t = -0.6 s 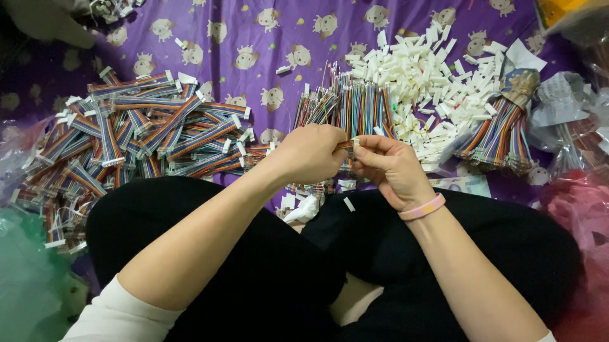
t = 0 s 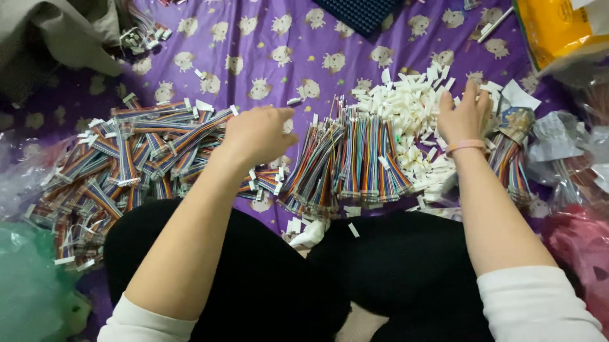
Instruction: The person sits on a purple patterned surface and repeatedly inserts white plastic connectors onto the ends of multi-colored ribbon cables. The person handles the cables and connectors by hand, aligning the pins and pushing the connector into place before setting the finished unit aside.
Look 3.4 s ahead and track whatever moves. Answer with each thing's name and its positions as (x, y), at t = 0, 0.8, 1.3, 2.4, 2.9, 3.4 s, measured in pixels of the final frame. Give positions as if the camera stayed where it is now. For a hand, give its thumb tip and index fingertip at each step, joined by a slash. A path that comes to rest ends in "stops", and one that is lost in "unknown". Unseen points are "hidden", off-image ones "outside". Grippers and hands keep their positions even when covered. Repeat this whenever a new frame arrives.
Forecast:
handful of white plastic connectors: hidden (455, 107) (403, 160) (400, 209) hidden hidden
multi-colored ribbon cable with bare pins: hidden hidden hidden (379, 142) (374, 135) (352, 135)
left hand: (294, 139)/(291, 116) (352, 189)/(343, 176) (370, 173)/(364, 169) (370, 165)/(383, 164) (371, 173)/(369, 176) (367, 138)/(372, 148)
right hand: (443, 94)/(468, 83) (489, 77)/(467, 82) (401, 140)/(385, 137) (379, 176)/(375, 184) (371, 181)/(366, 181) (362, 184)/(375, 201)

